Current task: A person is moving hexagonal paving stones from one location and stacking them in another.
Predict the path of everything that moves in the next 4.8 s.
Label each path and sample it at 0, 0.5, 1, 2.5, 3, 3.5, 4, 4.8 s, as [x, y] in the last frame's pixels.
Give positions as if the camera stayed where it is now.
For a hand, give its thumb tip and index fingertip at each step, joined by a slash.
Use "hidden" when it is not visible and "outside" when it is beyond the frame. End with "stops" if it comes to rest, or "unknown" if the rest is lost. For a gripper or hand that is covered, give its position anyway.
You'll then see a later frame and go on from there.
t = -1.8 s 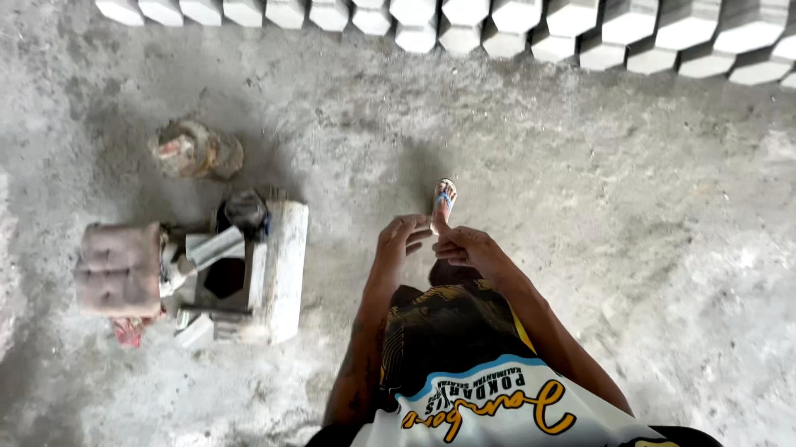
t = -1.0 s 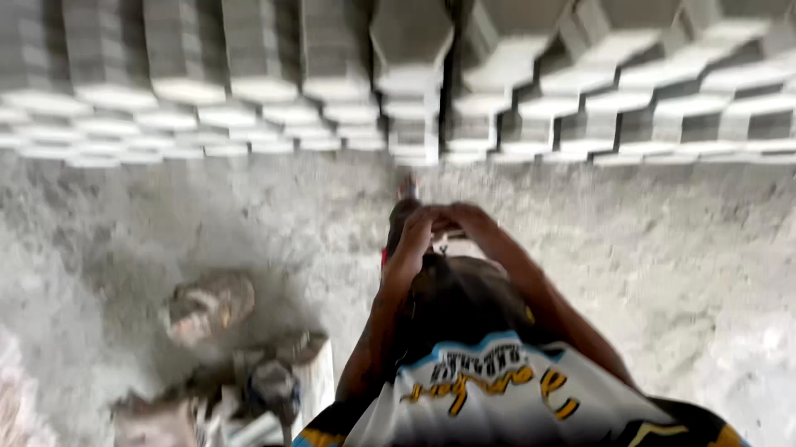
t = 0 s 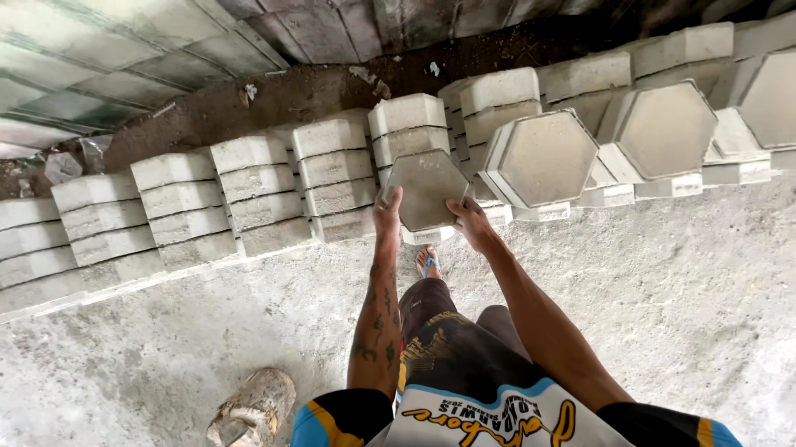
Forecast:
gray hexagonal paving stone: [425, 190] [505, 331] outside outside outside outside outside outside
left hand: [399, 182]/[383, 185] [477, 303]/[454, 289] outside outside outside outside outside outside
right hand: [447, 197]/[450, 194] [516, 333]/[505, 320] outside outside outside outside outside outside

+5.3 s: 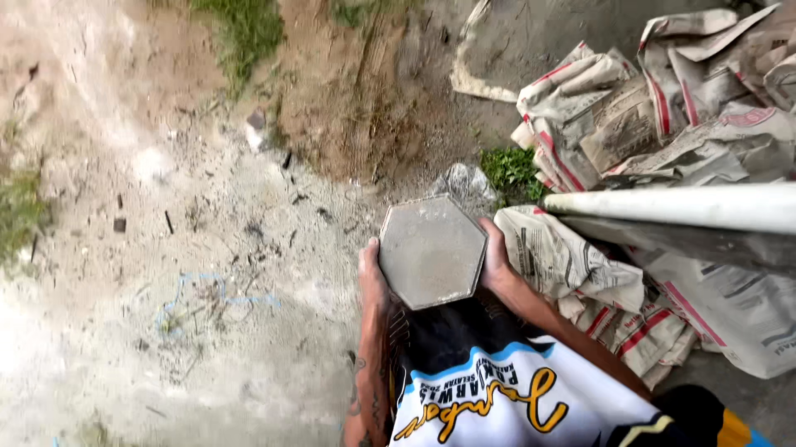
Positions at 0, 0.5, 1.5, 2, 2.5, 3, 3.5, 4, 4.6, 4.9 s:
gray hexagonal paving stone: [432, 252] outside outside outside outside outside outside outside outside outside
left hand: [376, 232]/[367, 237] outside outside outside outside outside outside outside outside outside
right hand: [473, 210]/[460, 217] outside outside outside outside outside outside outside outside unknown

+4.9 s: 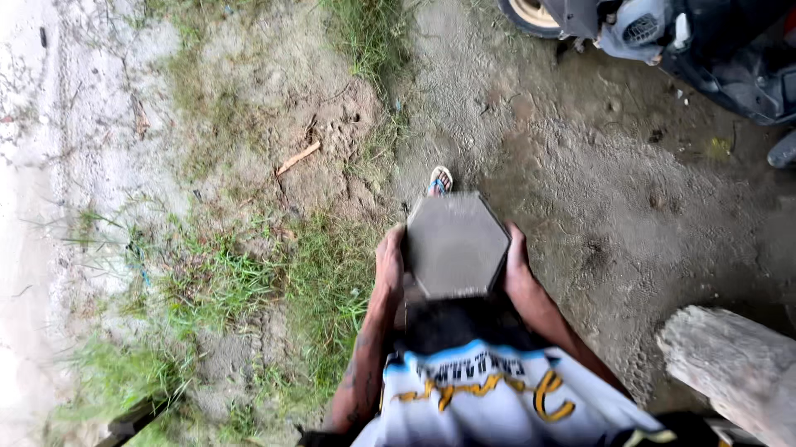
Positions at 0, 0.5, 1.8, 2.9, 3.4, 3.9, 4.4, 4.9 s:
gray hexagonal paving stone: [455, 245] outside outside outside outside outside outside outside
left hand: [396, 227]/[404, 232] outside outside outside outside outside outside outside
right hand: [491, 220]/[476, 230] outside outside outside outside outside outside outside

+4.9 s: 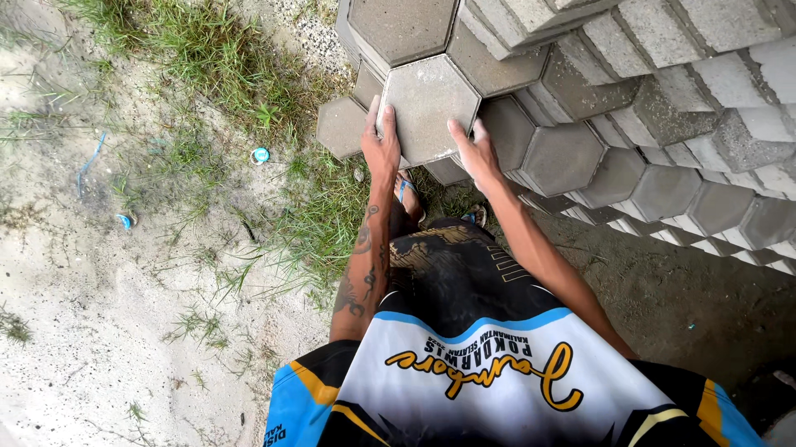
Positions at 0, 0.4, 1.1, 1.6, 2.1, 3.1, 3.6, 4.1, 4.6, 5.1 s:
gray hexagonal paving stone: [429, 109] [425, 141] [434, 128] [435, 121] [425, 116] [437, 115] stops
left hand: [388, 108]/[379, 95] [391, 164]/[385, 154] [407, 147]/[389, 131] [395, 131]/[390, 145] [385, 124]/[373, 128] [351, 31]/[349, 32] outside [346, 121]/[356, 123] [369, 140]/[392, 142] [411, 180]/[419, 187]
right hand: [449, 114]/[480, 118] [458, 126]/[484, 120] [463, 123]/[485, 130] [448, 119]/[469, 137] [444, 111]/[461, 133] [458, 109]/[477, 132] [463, 105]/[489, 130] [499, 116]/[477, 135] [486, 114]/[445, 128] [509, 226]/[484, 222]

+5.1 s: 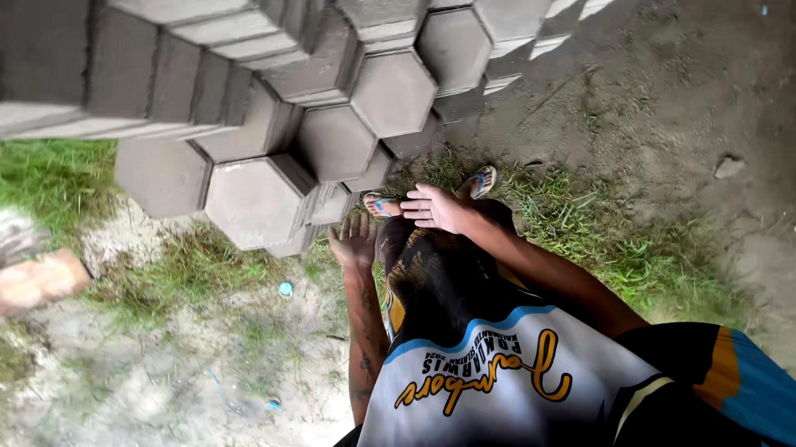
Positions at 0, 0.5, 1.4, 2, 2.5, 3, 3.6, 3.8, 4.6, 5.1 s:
left hand: [325, 229]/[345, 221] [593, 167]/[601, 175] [771, 324]/[743, 321] outside outside outside outside outside outside outside
right hand: [416, 180]/[407, 192] [598, 182]/[567, 188] [749, 352]/[748, 335] outside outside outside outside outside outside outside

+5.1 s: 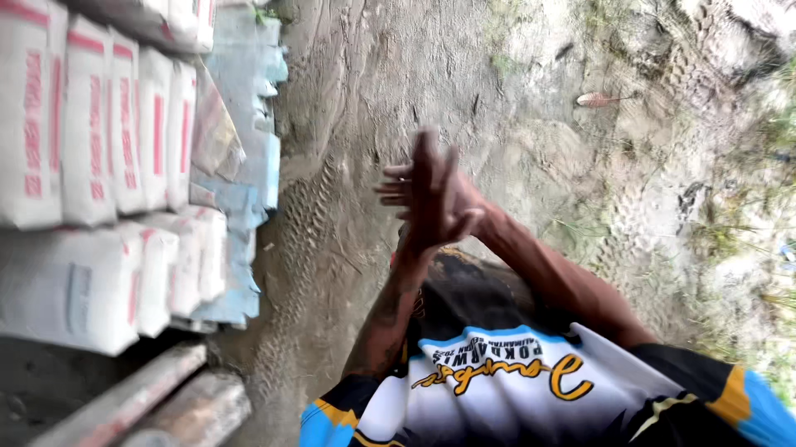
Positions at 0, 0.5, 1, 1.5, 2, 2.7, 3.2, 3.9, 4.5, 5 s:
left hand: [466, 225]/[433, 154] outside outside outside outside outside outside outside outside outside
right hand: [420, 163]/[383, 175] outside outside outside outside outside outside outside outside outside

